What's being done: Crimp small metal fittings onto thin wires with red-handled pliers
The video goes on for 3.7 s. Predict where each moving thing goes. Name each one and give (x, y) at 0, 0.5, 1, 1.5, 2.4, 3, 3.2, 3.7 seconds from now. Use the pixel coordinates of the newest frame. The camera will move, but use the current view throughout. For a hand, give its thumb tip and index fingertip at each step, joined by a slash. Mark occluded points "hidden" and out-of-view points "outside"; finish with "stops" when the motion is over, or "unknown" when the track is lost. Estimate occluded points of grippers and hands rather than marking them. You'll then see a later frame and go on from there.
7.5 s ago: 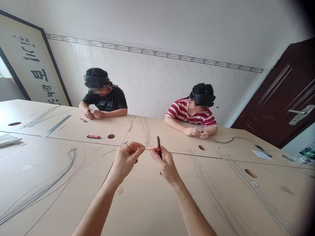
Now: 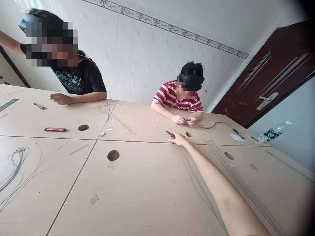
red-handled pliers: (172, 136) (177, 135) (189, 128) (180, 132) (166, 144) (135, 183) (144, 180) (178, 159)
thin gray wire: hidden hidden hidden outside outside (126, 161) (130, 166) (144, 182)
right hand: (170, 139)/(172, 137) (174, 138)/(176, 136) (184, 130)/(185, 129) (175, 135)/(175, 134) (156, 146)/(157, 145) (124, 172)/(125, 176) (131, 172)/(133, 175) (170, 151)/(170, 153)

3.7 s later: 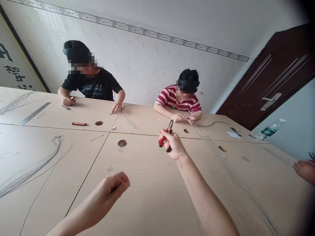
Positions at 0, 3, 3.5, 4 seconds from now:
thin gray wire: (145, 161) (182, 182) stops
left hand: (128, 184)/(118, 194) (171, 144)/(172, 139) (171, 141)/(172, 136) outside/(183, 224)
right hand: (161, 129)/(163, 133) (314, 148)/(303, 160) (278, 137)/(282, 152) outside

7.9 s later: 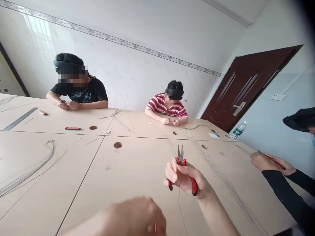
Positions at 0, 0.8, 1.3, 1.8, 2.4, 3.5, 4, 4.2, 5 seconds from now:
red-handled pliers: (182, 167) (151, 140) (153, 140) (149, 141) (153, 139) (150, 140) (149, 141) (148, 142) (146, 145)
thin gray wire: (179, 203) (154, 177) (143, 175) (145, 176) (147, 176) (145, 178) (142, 178) (142, 179) (142, 182)
left hand: outside (145, 138)/(145, 145) (140, 136)/(138, 143) (142, 141)/(140, 149) (143, 140)/(143, 146) (141, 141)/(139, 146) (140, 140)/(139, 146) (141, 142)/(139, 147) (140, 142)/(138, 148)
right hand: (178, 165)/(180, 173) (149, 140)/(150, 146) (146, 137)/(144, 141) (142, 141)/(143, 147) (146, 138)/(146, 145) (144, 140)/(145, 146) (143, 142)/(142, 145) (142, 143)/(143, 147) (140, 145)/(144, 150)

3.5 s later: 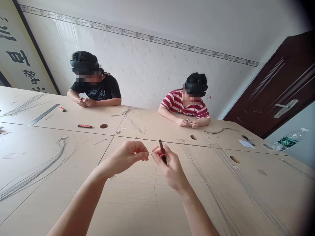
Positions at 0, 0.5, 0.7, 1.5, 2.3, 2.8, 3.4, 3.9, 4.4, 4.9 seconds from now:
red-handled pliers: (163, 153) (161, 155) (160, 155) (156, 159) (159, 157) (163, 156) (164, 155) (166, 155) (163, 157) (164, 155)
thin gray wire: (155, 190) (150, 190) (150, 191) (149, 195) (150, 194) (152, 194) (153, 196) (153, 196) (150, 195) (153, 200)
left hand: (150, 154)/(148, 159) (149, 153)/(147, 159) (150, 154)/(148, 160) (149, 154)/(146, 162) (147, 155)/(145, 162) (149, 152)/(147, 160) (151, 153)/(149, 161) (149, 151)/(147, 158) (148, 148)/(147, 155) (151, 149)/(153, 154)
right hand: (154, 152)/(155, 160) (153, 154)/(152, 158) (152, 156)/(153, 160) (149, 159)/(153, 166) (151, 157)/(154, 163) (153, 156)/(155, 162) (153, 156)/(154, 163) (156, 155)/(157, 160) (154, 157)/(153, 159) (157, 157)/(153, 153)

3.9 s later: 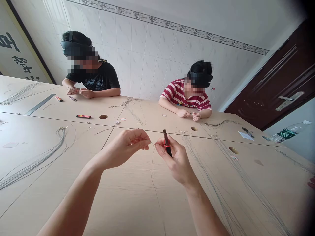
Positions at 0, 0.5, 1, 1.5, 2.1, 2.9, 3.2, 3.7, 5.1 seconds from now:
thin gray wire: (154, 184) (151, 183) (154, 187) (157, 191) (154, 188) (151, 186) stops
small metal fitting: (151, 142) (151, 138) hidden hidden hidden (158, 144) stops
left hand: (150, 140)/(148, 148) (148, 138)/(148, 145) (152, 139)/(154, 144) (152, 151)/(163, 151) (154, 152)/(165, 151) (159, 145)/(162, 146) (158, 144)/(161, 147) stops
right hand: (157, 145)/(158, 150) (155, 146)/(154, 149) (158, 147)/(154, 143) (161, 141)/(161, 147) (163, 142)/(165, 149) (162, 146)/(162, 150) (161, 147)/(161, 151) (162, 144)/(162, 149) (163, 144)/(164, 149)

